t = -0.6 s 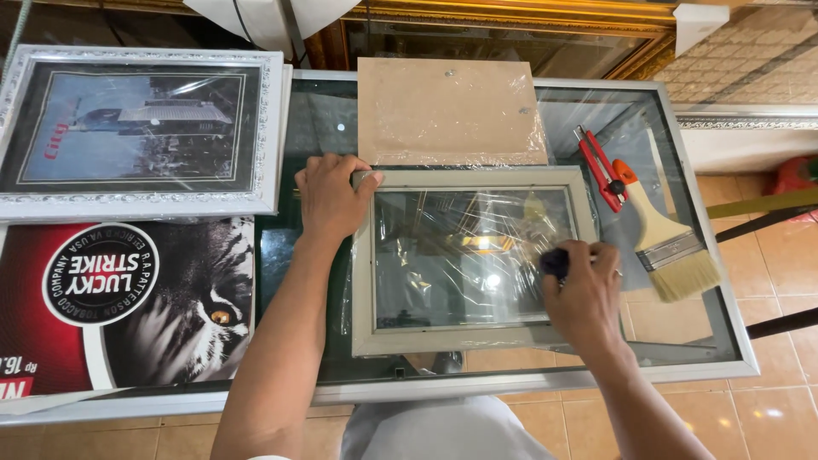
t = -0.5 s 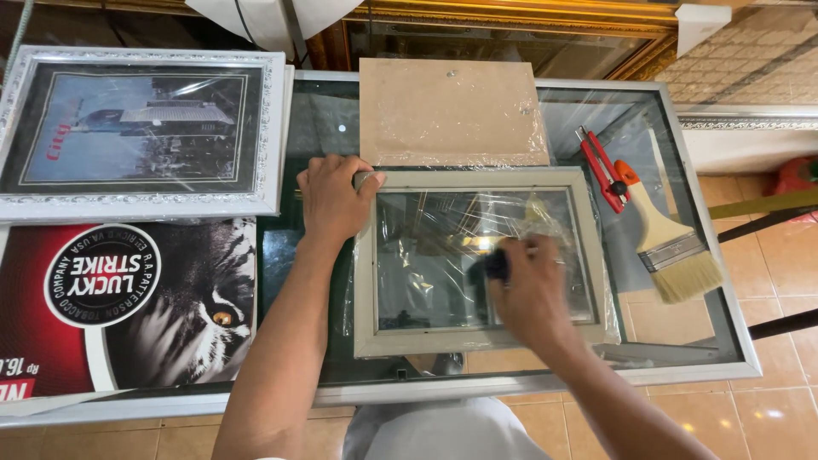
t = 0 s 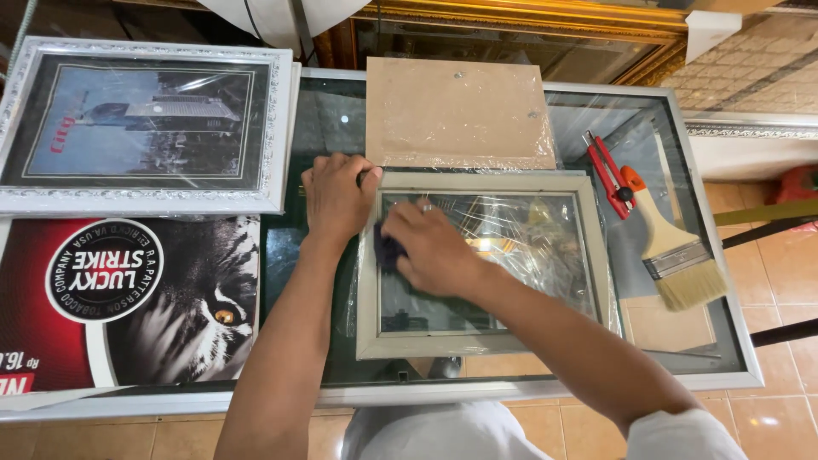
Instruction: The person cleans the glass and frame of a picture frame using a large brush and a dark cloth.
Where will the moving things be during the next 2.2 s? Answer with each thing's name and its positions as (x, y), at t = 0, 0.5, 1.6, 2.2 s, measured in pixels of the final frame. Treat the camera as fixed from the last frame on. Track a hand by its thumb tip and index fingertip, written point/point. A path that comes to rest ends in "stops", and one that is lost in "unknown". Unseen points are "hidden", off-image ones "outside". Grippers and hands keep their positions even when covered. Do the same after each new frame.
dark cloth: (387, 248) (385, 206) (554, 205) (471, 216)
right hand: (405, 261)/(388, 235) (400, 228)/(388, 197) (554, 223)/(566, 194) (483, 238)/(481, 208)

